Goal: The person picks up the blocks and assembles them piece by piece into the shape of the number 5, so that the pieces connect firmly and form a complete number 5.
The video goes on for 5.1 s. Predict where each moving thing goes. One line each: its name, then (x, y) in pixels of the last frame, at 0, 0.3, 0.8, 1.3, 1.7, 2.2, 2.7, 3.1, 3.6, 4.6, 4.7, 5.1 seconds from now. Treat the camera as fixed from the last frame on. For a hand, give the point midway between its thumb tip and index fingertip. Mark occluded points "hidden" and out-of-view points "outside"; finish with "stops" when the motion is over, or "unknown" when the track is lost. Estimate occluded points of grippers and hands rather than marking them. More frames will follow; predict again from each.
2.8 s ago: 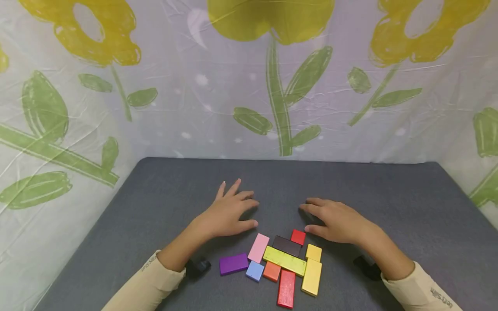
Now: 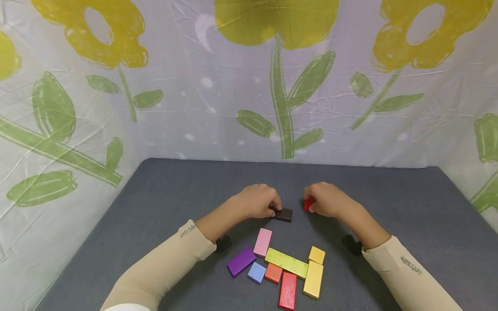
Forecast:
dark brown rectangular block: (281, 214) (281, 203) (280, 189) (280, 186) stops
small red square block: (310, 205) (308, 197) (304, 189) (300, 187) (297, 186) stops
pink rectangular block: (262, 242) (262, 242) (262, 242) (262, 242) (262, 242) (262, 242) (262, 242) (262, 242) (262, 242) (263, 241) (262, 240) (257, 231)
left hand: (272, 212) (272, 202) (271, 188) (272, 185) (272, 184) (272, 183) (273, 182) (273, 182) (270, 183) (262, 244) (261, 243) (253, 233)
right hand: (307, 207) (303, 198) (298, 192) (295, 190) (290, 188) (288, 186) (286, 186) (285, 186) (289, 180) (299, 213) stops

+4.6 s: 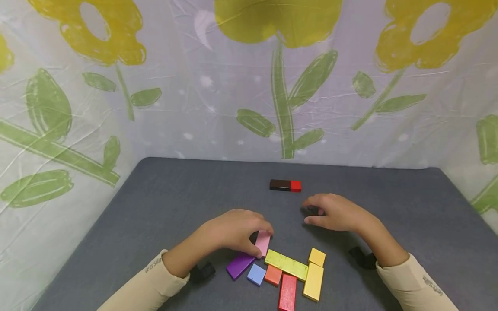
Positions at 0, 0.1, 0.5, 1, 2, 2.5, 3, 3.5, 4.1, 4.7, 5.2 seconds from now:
pink rectangular block: (262, 244) (262, 243) (256, 233) (254, 201) (264, 187) stops
purple rectangular block: (240, 264) (240, 264) (240, 264) (240, 264) (240, 264) (240, 264) (240, 264) (238, 265) (247, 255) (252, 246) (259, 231)
left hand: (261, 246) (260, 245) (252, 234) (250, 202) (260, 192) (259, 193) (253, 245) (237, 268) (242, 261) (245, 256) (247, 237)

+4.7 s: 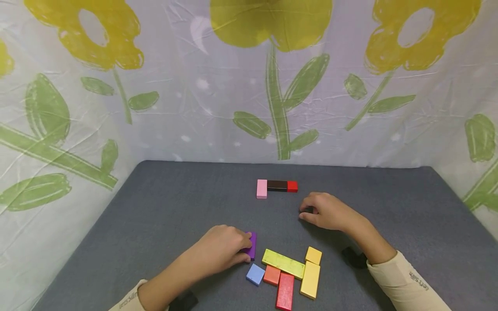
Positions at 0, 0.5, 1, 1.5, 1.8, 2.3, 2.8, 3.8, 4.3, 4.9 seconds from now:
purple rectangular block: (250, 245) (257, 231) (261, 212) (262, 207) stops
long lime-yellow block: (283, 263) (283, 263) (283, 263) (283, 263) (283, 263) (283, 263) (283, 263) (283, 258) (284, 246) (289, 238)
left hand: (243, 256) (244, 237) (252, 219) (254, 214) (255, 214) (255, 215) (269, 247) (268, 255) (269, 248) (269, 248)
right hand: (295, 215) (295, 215) (296, 215) (296, 215) (296, 215) (296, 215) (292, 228) (281, 262) (284, 250) (288, 241)

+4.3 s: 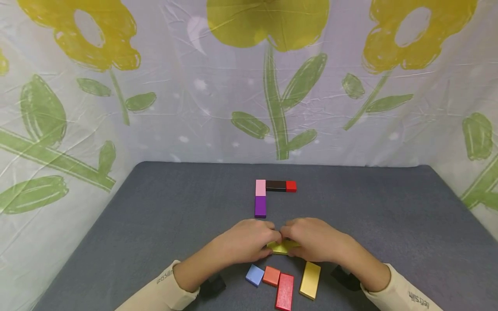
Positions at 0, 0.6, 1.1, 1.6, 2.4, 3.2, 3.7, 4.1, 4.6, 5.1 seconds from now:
long lime-yellow block: (283, 246) (288, 239) (294, 226) (293, 221) (293, 219) (285, 209) stops
left hand: (268, 248) (269, 248) (273, 249) (274, 248) (274, 248) (273, 247) (274, 246) (273, 246) (273, 247) (286, 269)
right hand: (283, 250) (287, 241) (292, 226) (289, 222) (290, 238) (286, 234) (284, 235) (284, 235) (286, 233) (309, 240)

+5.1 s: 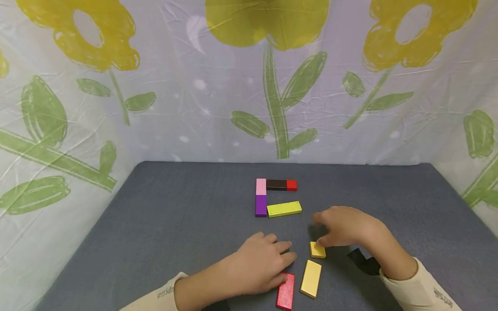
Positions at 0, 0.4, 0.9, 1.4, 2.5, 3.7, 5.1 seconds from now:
small yellow square block: (317, 250) (317, 250) (314, 238) (313, 226) (310, 216) stops
yellow rectangular block: (311, 278) (311, 278) (311, 270) (310, 249) hidden (310, 234) (313, 231)
left hand: (287, 268) (301, 296) (302, 294) (305, 272) unknown
right hand: (310, 239) (314, 250) (311, 240) (310, 228) (307, 218) stops

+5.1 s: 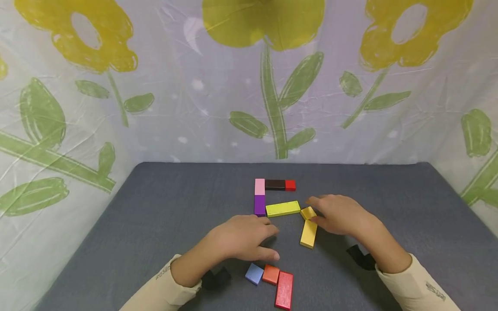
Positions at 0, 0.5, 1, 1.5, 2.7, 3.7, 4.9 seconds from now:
red rectangular block: (284, 290) (284, 290) (283, 292) (285, 294) (293, 266) (295, 257) (296, 254)
small orange square block: (271, 275) (271, 275) (268, 285) (265, 277) (271, 268) (272, 259) (273, 254)
left hand: (274, 245) (263, 290) (264, 289) (267, 284) (271, 272) (275, 264) (277, 259)
right hand: (303, 215) (285, 268) (285, 298) (275, 295) (289, 267) (290, 256) (293, 256)

